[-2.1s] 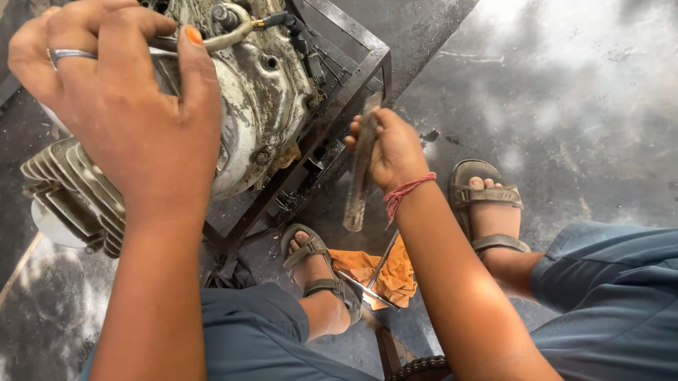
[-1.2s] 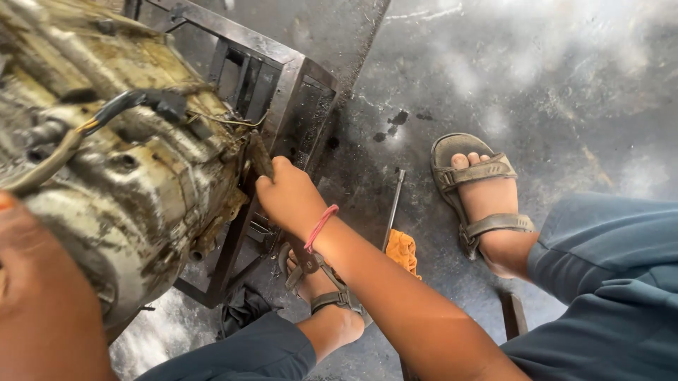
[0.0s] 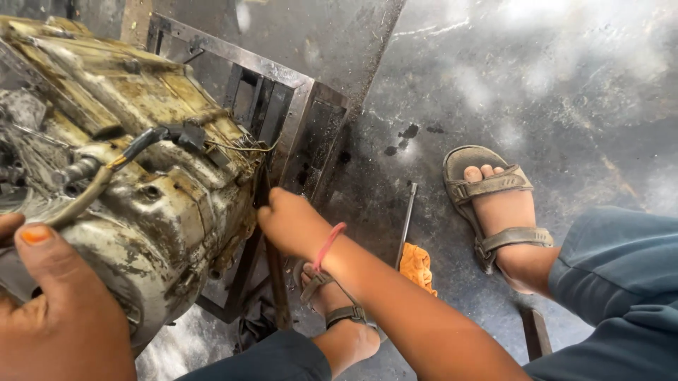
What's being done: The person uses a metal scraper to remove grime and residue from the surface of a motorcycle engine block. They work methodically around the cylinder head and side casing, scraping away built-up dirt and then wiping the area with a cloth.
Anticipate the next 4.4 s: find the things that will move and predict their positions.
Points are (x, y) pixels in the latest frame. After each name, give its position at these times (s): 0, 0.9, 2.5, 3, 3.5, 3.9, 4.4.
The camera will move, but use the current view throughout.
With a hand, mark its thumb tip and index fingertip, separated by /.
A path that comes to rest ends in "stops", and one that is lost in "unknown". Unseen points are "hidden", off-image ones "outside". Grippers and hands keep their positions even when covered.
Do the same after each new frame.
flat dark metal scraper blade: (271, 243) (246, 298) (266, 311) (246, 315) (265, 325) (258, 328) (223, 360)
left hand: (35, 257)/(35, 242) (50, 269)/(32, 255) unknown
right hand: (263, 213)/(272, 213) (244, 245)/(261, 241) (247, 281)/(247, 274) (222, 287)/(224, 280) (221, 284)/(223, 283) (230, 283)/(232, 285) (213, 297)/(229, 282)

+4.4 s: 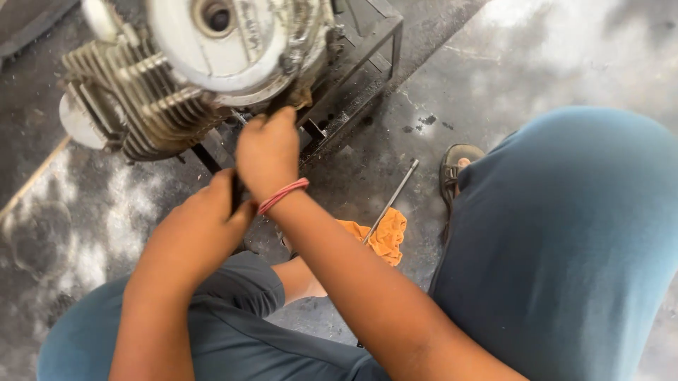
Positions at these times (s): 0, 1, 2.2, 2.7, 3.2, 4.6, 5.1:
flat dark metal scraper blade: (244, 169) (266, 150) (257, 151) (256, 146) (253, 147) (261, 142) (254, 146)
left hand: (254, 206)/(233, 183) (268, 200)/(251, 183) (259, 198)/(240, 171) (263, 196)/(247, 176) (263, 195)/(238, 174) (274, 196)/(238, 159) (268, 213)/(224, 173)
right hand: (261, 115)/(272, 117) (260, 127)/(269, 133) (254, 121)/(260, 124) (254, 121)/(258, 126) (259, 120)/(265, 122) (266, 109)/(274, 120) (258, 118)/(265, 126)

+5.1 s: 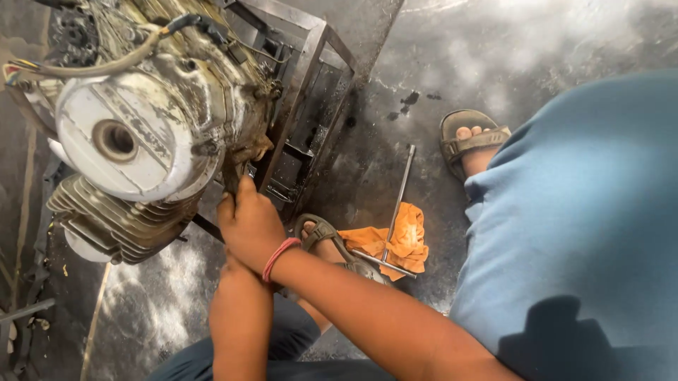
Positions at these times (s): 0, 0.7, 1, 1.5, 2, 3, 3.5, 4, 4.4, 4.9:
flat dark metal scraper blade: (234, 217) (232, 218) (241, 213) (234, 220) (246, 216) (263, 210) (270, 211) (282, 223) stops
left hand: (270, 272)/(219, 248) (274, 267)/(227, 247) (275, 271)/(219, 256) (271, 265)/(226, 255) (285, 249)/(244, 238) (278, 247)/(251, 233) (297, 247)/(292, 225) (304, 250)/(301, 235) stops
right hand: (225, 195)/(237, 195) (226, 192)/(240, 194) (230, 191)/(239, 191) (224, 198)/(238, 198) (231, 197)/(243, 195) (243, 188)/(245, 188) (252, 186)/(254, 191) (251, 183)/(259, 191) (252, 183)/(263, 189) (247, 187)/(257, 193)

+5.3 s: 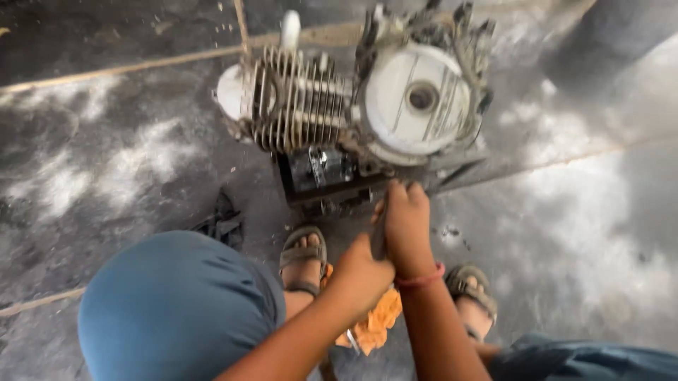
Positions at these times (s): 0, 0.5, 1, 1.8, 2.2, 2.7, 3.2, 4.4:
flat dark metal scraper blade: (381, 225) (383, 216) (375, 215) (379, 225) (364, 262) (309, 211) (305, 188) (300, 208)
left hand: (386, 263)/(372, 251) (387, 258)/(372, 243) (384, 258)/(370, 246) (384, 255)/(372, 247) (362, 288)/(334, 248) (257, 155)/(236, 132) (244, 74)/(227, 62) (241, 70)/(230, 66)
right hand: (386, 183)/(384, 192) (394, 176)/(388, 183) (389, 175)/(385, 184) (390, 179)/(388, 190) (346, 211)/(353, 214) (301, 195)/(299, 190) (298, 176)/(308, 158) (304, 165)/(298, 188)

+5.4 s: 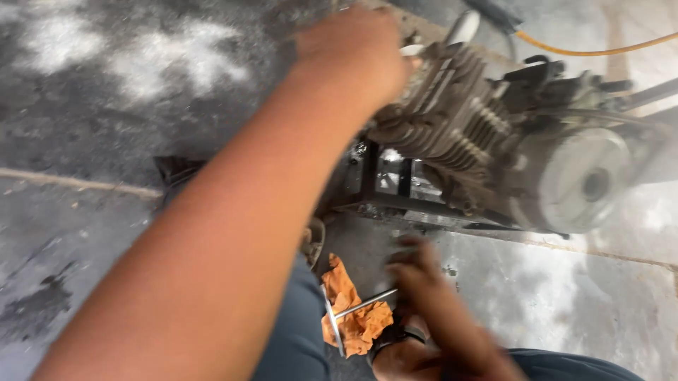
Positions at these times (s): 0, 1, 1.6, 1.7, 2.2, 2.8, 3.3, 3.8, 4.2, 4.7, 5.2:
flat dark metal scraper blade: (408, 280) (489, 83) (571, 24) (578, 41) (552, 47) (539, 61) (558, 50) (594, 32) (584, 35) (564, 50) (526, 108)
left hand: (413, 66)/(378, 41) (471, 50)/(482, 38) (496, 82)/(495, 59) (494, 87)/(495, 70) (433, 50)/(430, 26) (427, 57)/(426, 40) (424, 56)/(428, 34) (425, 57)/(429, 34) (418, 62)/(427, 30) stops
right hand: (393, 268)/(391, 240) (537, 93)/(527, 71) (557, 72)/(584, 52) (541, 59)/(554, 48) (502, 68)/(506, 75) (514, 76)/(511, 77) (575, 36)/(565, 34) (546, 39)/(534, 51) (539, 43)/(531, 55) (530, 54)/(516, 59) (508, 96)/(495, 91)

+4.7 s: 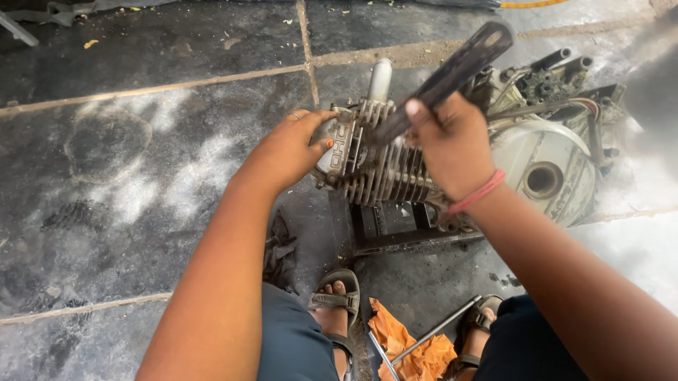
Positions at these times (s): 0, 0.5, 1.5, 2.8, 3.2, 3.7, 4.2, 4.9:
flat dark metal scraper blade: (440, 87) (419, 153) (470, 86) (432, 69) (452, 69) (391, 120) (430, 79) (439, 74)
left hand: (330, 142)/(332, 110) (330, 141)/(333, 112) (321, 146)/(324, 115) (310, 155)/(312, 122) (310, 153)/(311, 126) stops
right hand: (409, 104)/(405, 109) (394, 153)/(387, 149) (428, 99)/(426, 107) (396, 87)/(405, 81) (409, 85)/(410, 82) (366, 134)/(362, 124) (389, 102)/(386, 98) (403, 82)/(408, 77)

